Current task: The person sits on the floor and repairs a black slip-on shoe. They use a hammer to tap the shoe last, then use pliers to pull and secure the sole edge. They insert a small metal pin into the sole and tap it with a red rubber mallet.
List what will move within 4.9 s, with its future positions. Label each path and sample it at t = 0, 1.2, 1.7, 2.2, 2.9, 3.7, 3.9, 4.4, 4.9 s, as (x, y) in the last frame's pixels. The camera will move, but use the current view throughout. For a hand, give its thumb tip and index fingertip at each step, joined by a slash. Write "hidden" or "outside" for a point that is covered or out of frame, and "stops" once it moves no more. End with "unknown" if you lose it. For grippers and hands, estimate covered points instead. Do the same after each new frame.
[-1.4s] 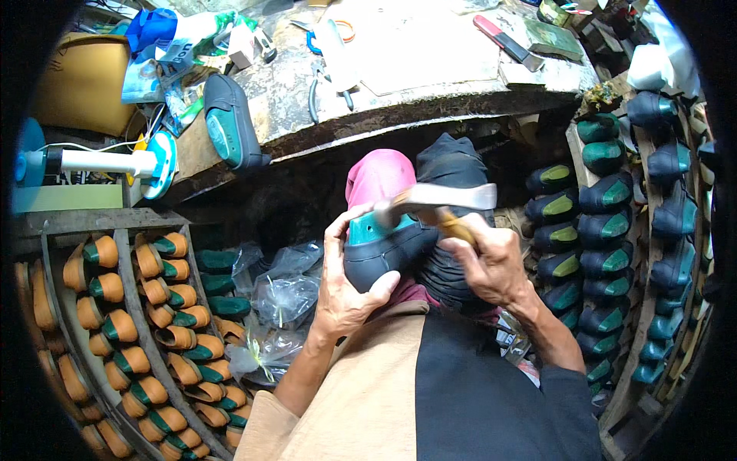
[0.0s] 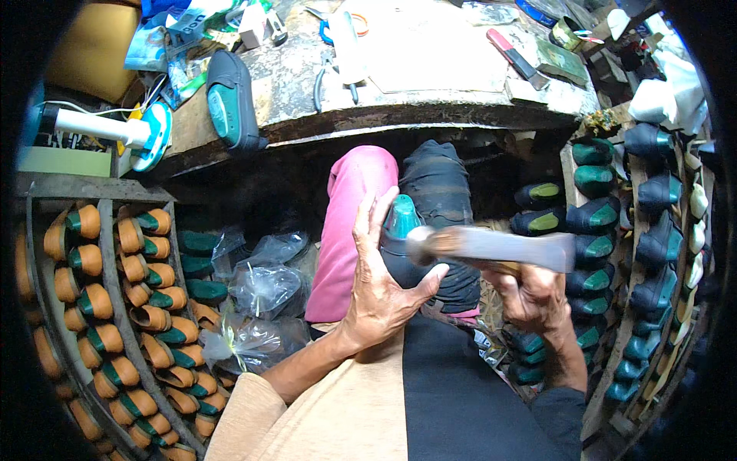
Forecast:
black loafer on a green shoe last: (403, 240) (405, 265) (405, 214) (406, 217) (400, 215) (403, 224) stops
left hand: (436, 269)/(372, 191) (369, 240)/(409, 244) (383, 199)/(416, 197) (404, 218)/(413, 199) (383, 200)/(406, 197) (405, 235)/(398, 202) (405, 240)/(399, 206) (402, 233)/(407, 210) (402, 228)/(409, 208)
right hand: (484, 276)/(491, 248) (473, 165)/(478, 168) (455, 206)/(464, 180) (417, 222)/(433, 184) (436, 218)/(439, 189) (410, 229)/(424, 194) (408, 235)/(424, 195) (407, 240)/(427, 193) (428, 253)/(431, 224)

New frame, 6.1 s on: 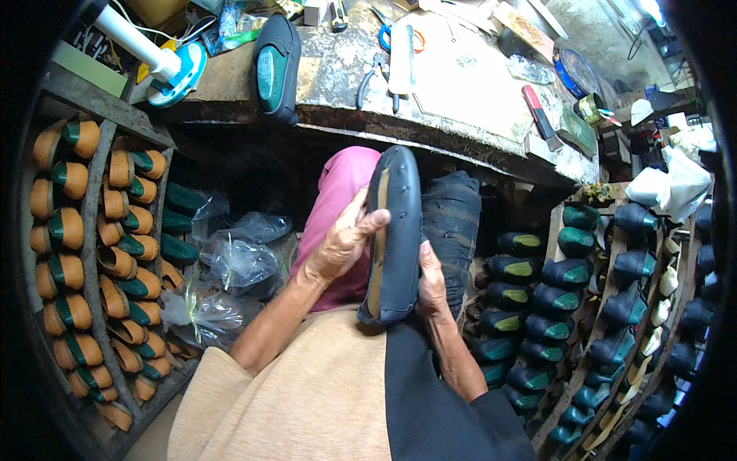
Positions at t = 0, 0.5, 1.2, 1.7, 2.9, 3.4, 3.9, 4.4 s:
black loafer on a green shoe last: (393, 235) (404, 231) (400, 235) (411, 233) (407, 245) (405, 248) (428, 255) (418, 241)
dark metal lasting pliers: hidden hidden hidden hidden (464, 308) (439, 288) (484, 289) (490, 286)
left hand: (381, 206)/(386, 184) (400, 221)/(387, 171) (413, 230)/(399, 184) (404, 252)/(410, 210) (407, 276)/(421, 239) (411, 279)/(422, 245) (445, 283)/(459, 258) (466, 278)/(476, 255)
right hand: (421, 241)/(407, 222) (401, 249)/(435, 217) (415, 268)/(430, 229) (417, 264)/(439, 221) (451, 323)/(439, 330) (424, 312)/(421, 330) (466, 311)/(464, 330) (475, 304)/(476, 323)

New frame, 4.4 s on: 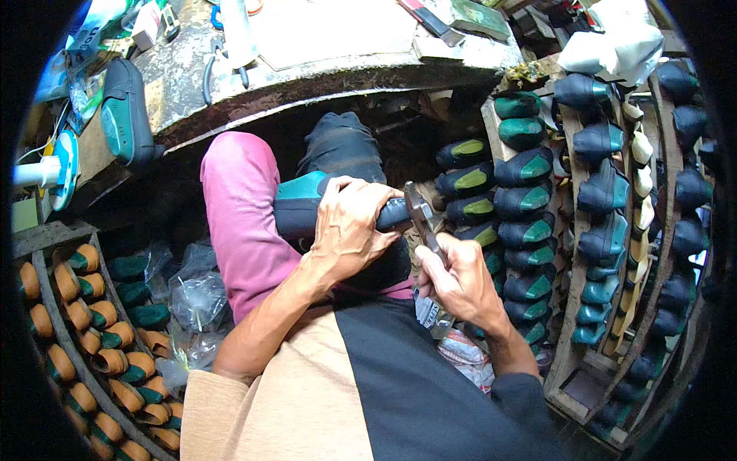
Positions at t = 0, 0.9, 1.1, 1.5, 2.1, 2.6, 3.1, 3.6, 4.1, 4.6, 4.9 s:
black loafer on a green shoe last: (328, 207) (286, 213) (311, 233) (326, 220) (324, 204) (319, 213) (311, 210) (313, 210) (317, 204) stops
dark metal lasting pliers: (424, 228) (395, 268) (398, 276) (400, 266) (397, 269) (371, 284) stops
left hand: (401, 224)/(400, 195) (206, 145)/(258, 129) (237, 163)/(289, 143) (341, 190)/(309, 170) (286, 169)/(327, 171) (303, 195)/(319, 188) (315, 217)/(303, 186) (316, 227)/(306, 187) (312, 223)/(312, 186) (311, 218)/(313, 182) (313, 205)/(315, 179)
right hand: (419, 252)/(430, 271) (394, 282)/(408, 288) (395, 287)/(410, 294) (395, 278)/(407, 290) (391, 282)/(404, 291) (348, 235)/(356, 205) (321, 213)/(319, 183) (325, 232)/(319, 184) (346, 214)/(333, 172) (339, 229)/(336, 172) (338, 221)/(334, 171)

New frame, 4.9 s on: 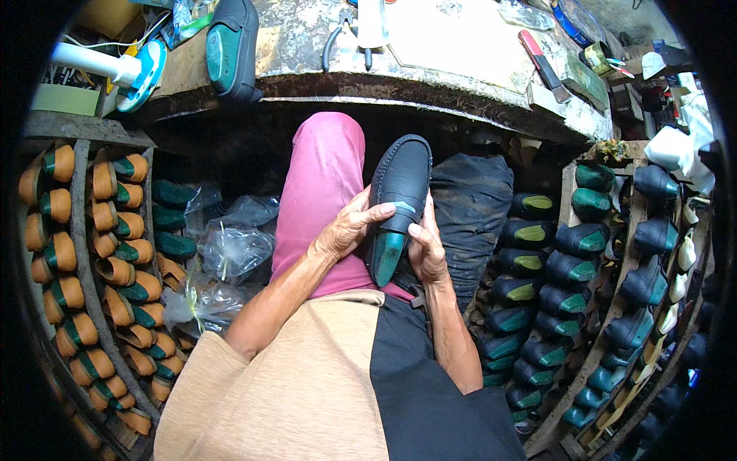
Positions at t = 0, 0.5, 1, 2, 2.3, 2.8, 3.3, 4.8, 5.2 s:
black loafer on a green shoe last: (398, 205) (394, 204) (388, 203) (399, 205) (400, 207) (394, 196) (405, 199) (373, 208) (373, 206)
dark metal lasting pliers: (418, 300) (418, 300) (418, 300) (418, 300) (418, 300) (418, 300) (418, 300) (430, 281) (386, 247)
left hand: (393, 205)/(399, 181) (392, 204)/(395, 178) (391, 206)/(392, 180) (380, 184)/(393, 171) (381, 184)/(389, 167) (390, 214)/(379, 159) (399, 225)/(386, 170) (337, 195)/(322, 156) (353, 186)/(317, 165)
right hand: (412, 229)/(419, 180) (403, 222)/(413, 177) (394, 221)/(406, 178) (414, 206)/(431, 181) (430, 203)/(421, 177) (389, 209)/(401, 185) (420, 219)/(411, 184) (418, 307)/(402, 308) (377, 269)/(359, 265)

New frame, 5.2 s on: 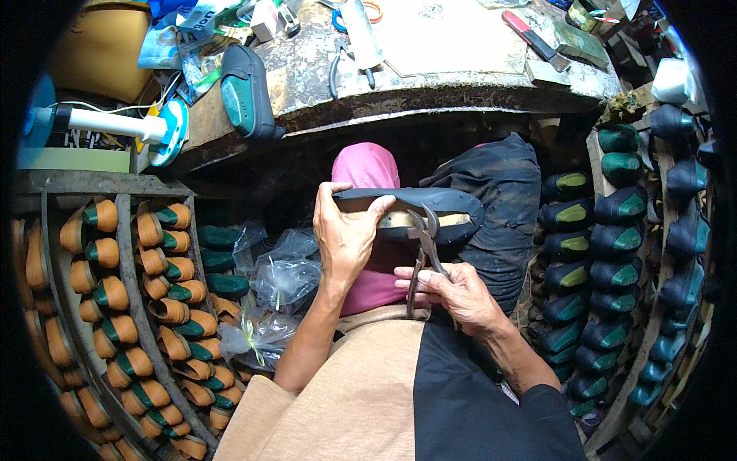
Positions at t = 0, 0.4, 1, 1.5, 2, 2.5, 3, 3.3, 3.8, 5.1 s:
dark metal lasting pliers: (426, 251) (415, 252) (428, 252) (435, 255) (438, 258) (472, 219) (497, 82) (451, 33) (431, 34) (427, 168)
left hand: (384, 199)/(347, 186) (382, 219)/(343, 195) (377, 221)/(346, 192) (407, 213)/(348, 188) (409, 205)/(351, 186) (404, 211)/(350, 192) (400, 209)/(351, 192) (399, 206)/(348, 191) (401, 204)/(350, 188) (407, 205)/(362, 187)
right hand: (420, 273)/(403, 274) (407, 273)/(391, 283) (428, 274)/(441, 291) (442, 276)/(455, 281) (436, 291)/(443, 303) (453, 255)/(456, 270) (481, 101)/(491, 94) (450, 53)/(451, 46) (444, 50)/(447, 39) (422, 201)/(433, 204)

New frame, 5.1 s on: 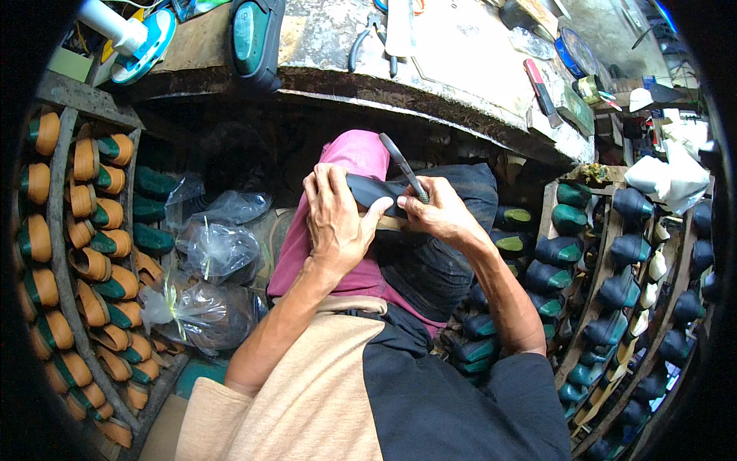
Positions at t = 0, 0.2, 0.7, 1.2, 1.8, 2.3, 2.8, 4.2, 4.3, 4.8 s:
black loafer on a green shoe last: (380, 201) (376, 198) (391, 209) (389, 210) (387, 206) (386, 214) (393, 219) (387, 207) stops
dark metal lasting pliers: (405, 169) (408, 171) (406, 226) (417, 214) (412, 243) (367, 248) (382, 259) (452, 42) (449, 40) (427, 115)
left hand: (382, 201)/(343, 170) (382, 199)/(344, 168) (381, 202)/(342, 171) (379, 202)/(339, 170) (350, 195)/(349, 162) (335, 201)/(337, 170) (347, 221)/(345, 181) (366, 196)/(351, 171) stops
right hand: (396, 201)/(404, 206) (399, 201)/(405, 207) (400, 244)/(404, 247) (397, 244)/(400, 244) (397, 265)/(411, 270) (362, 274)/(337, 277) (381, 287)/(383, 301) (452, 63)/(456, 58) (452, 62)/(457, 54) (420, 143)/(417, 154)

